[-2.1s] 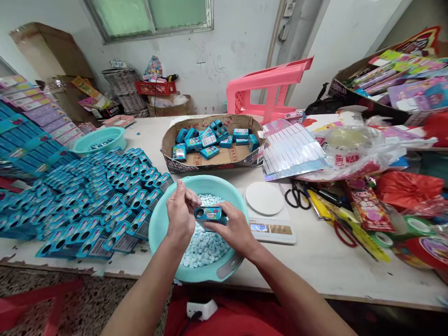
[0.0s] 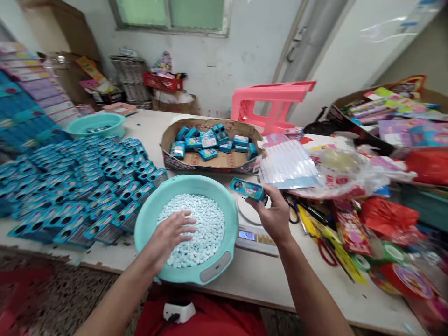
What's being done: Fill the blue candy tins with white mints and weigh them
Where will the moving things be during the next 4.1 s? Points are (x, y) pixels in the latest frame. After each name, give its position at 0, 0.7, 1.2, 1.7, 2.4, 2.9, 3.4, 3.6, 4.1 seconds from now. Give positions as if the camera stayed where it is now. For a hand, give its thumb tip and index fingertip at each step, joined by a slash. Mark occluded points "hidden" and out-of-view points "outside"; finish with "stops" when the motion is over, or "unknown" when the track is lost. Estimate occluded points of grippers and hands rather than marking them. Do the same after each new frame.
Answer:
blue candy tin: (247, 190) (212, 205) (86, 270) (95, 252) (102, 228) (106, 213) hidden hidden hidden
bunch of blue candy tins: (84, 189) (84, 189) (84, 189) (84, 189) (88, 187) (95, 184) (78, 181) stops
left hand: (186, 215)/(192, 215) (194, 222)/(191, 200) (90, 273)/(84, 262) (46, 273)/(17, 273) (32, 236)/(6, 241) (53, 224)/(44, 220) (21, 228)/outside (110, 199)/(109, 183) (162, 184)/(168, 179)
right hand: (247, 200)/(252, 189) (211, 213)/(215, 202) (125, 279)/(127, 258) (88, 273)/(131, 228) (94, 237)/(135, 205) (96, 224)/(136, 196) (69, 227)/(124, 200) (36, 239)/(56, 210) (206, 195)/(208, 188)

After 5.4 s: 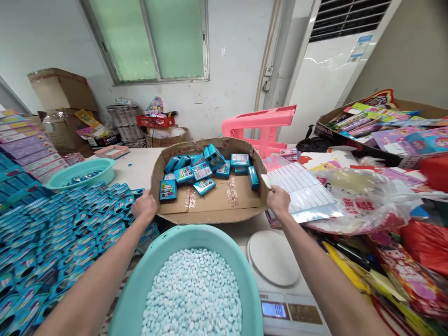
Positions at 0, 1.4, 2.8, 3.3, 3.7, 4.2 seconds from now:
blue candy tin: hidden (245, 245) (199, 312) (194, 310) (197, 310) (231, 295)
cardboard tray of tins: (209, 180) (211, 190) stops
left hand: (151, 196)/(150, 195) (192, 280)/(192, 257) (168, 267)/(165, 273) (172, 265)/(172, 281) (179, 272)/(179, 287) (215, 315)/(213, 302)
right hand: (272, 193)/(268, 190) (250, 260)/(249, 236) (185, 335)/(192, 303) (183, 335)/(190, 299) outside/(190, 299) (228, 310)/(232, 277)

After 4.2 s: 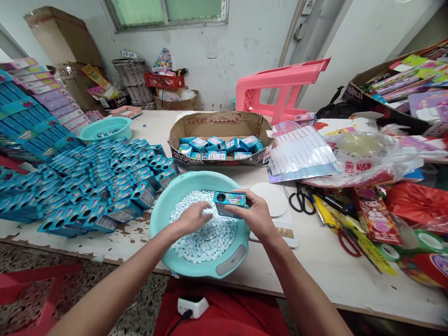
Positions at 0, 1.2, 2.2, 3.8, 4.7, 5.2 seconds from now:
blue candy tin: (230, 203) (205, 215) (215, 214) (273, 188) (265, 182) (208, 213)
left hand: (217, 215)/(216, 212) (184, 183)/(186, 193) (183, 185)/(184, 196) unknown
right hand: (227, 206)/(231, 193) (198, 223)/(201, 208) (213, 219)/(216, 203) (315, 211)/(319, 205) (260, 186)/(268, 176) (207, 221)/(210, 206)

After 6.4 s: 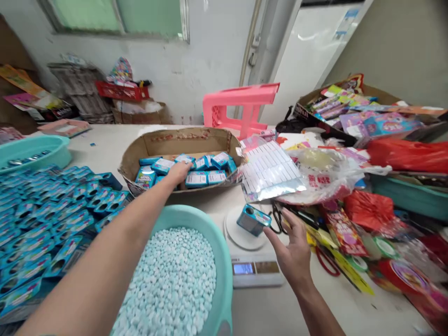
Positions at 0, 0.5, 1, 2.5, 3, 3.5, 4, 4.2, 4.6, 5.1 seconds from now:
blue candy tin: hidden (207, 256) (201, 283) (177, 289) (180, 284) (195, 273) (197, 261) (199, 260) (176, 291) (174, 288)
left hand: (189, 166)/(190, 167) (177, 256)/(177, 231) (200, 331)/(192, 296) (149, 251)/(146, 245) (156, 253)/(154, 245) (157, 256)/(158, 253) outside/(197, 329) outside/(171, 324) (144, 273)/(139, 266) (140, 260)/(141, 268)
right hand: (268, 227)/(282, 209) (205, 269)/(210, 235) (198, 294)/(207, 264) (165, 310)/(166, 281) (168, 306)/(171, 274) (190, 290)/(193, 261) (190, 264)/(197, 240) (192, 265)/(199, 239) (171, 304)/(172, 279) (162, 311)/(164, 282)

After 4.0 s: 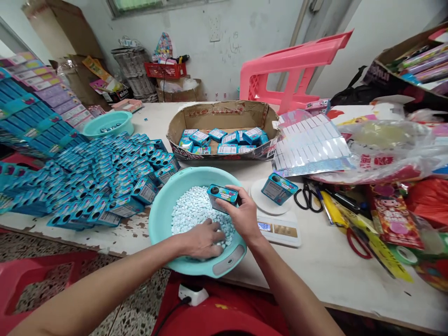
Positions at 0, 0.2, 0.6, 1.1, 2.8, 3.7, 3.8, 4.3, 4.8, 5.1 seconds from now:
blue candy tin: (224, 198) (226, 197) (209, 213) (209, 209) (211, 215) (298, 252) (299, 252) (300, 252) (298, 250) (299, 254)
left hand: (218, 250)/(219, 244) (198, 244)/(202, 238) (190, 193)/(186, 191) (188, 183)/(188, 190) (201, 213)/(200, 204) unknown
right hand: (219, 198)/(225, 185) (221, 198)/(227, 185) (205, 219)/(205, 205) (199, 219)/(201, 204) (217, 231)/(220, 206) (308, 257)/(311, 243) (308, 256)/(310, 242) (308, 253)/(310, 241) (305, 251)/(307, 240) (305, 254)/(307, 242)

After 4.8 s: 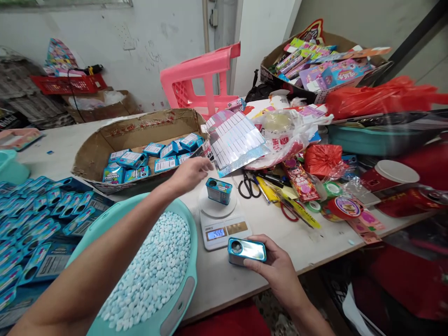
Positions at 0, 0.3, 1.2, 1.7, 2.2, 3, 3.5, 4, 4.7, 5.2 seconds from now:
blue candy tin: (219, 191) (219, 191) (162, 191) (144, 272) (148, 266) (149, 262) (144, 264) (122, 278) outside hidden
blue candy tin: (247, 252) (249, 255) (219, 195) (217, 195) (217, 195) (217, 195) (217, 195) (217, 195) (217, 195) (205, 199)
left hand: (206, 175)/(213, 173) (199, 181)/(199, 180) (158, 195)/(158, 176) (119, 263)/(124, 252) (134, 299)/(133, 307) (91, 275)/(98, 269) (93, 280)/(98, 278) (72, 319)/(83, 278) unknown
right hand: (245, 260)/(247, 243) (246, 262)/(248, 245) (215, 197)/(221, 185) (138, 303)/(148, 268) (142, 293)/(152, 264) (137, 286)/(142, 267) (136, 286)/(135, 266) (119, 296)/(124, 263) (222, 205)/(237, 187) (197, 208)/(206, 192)

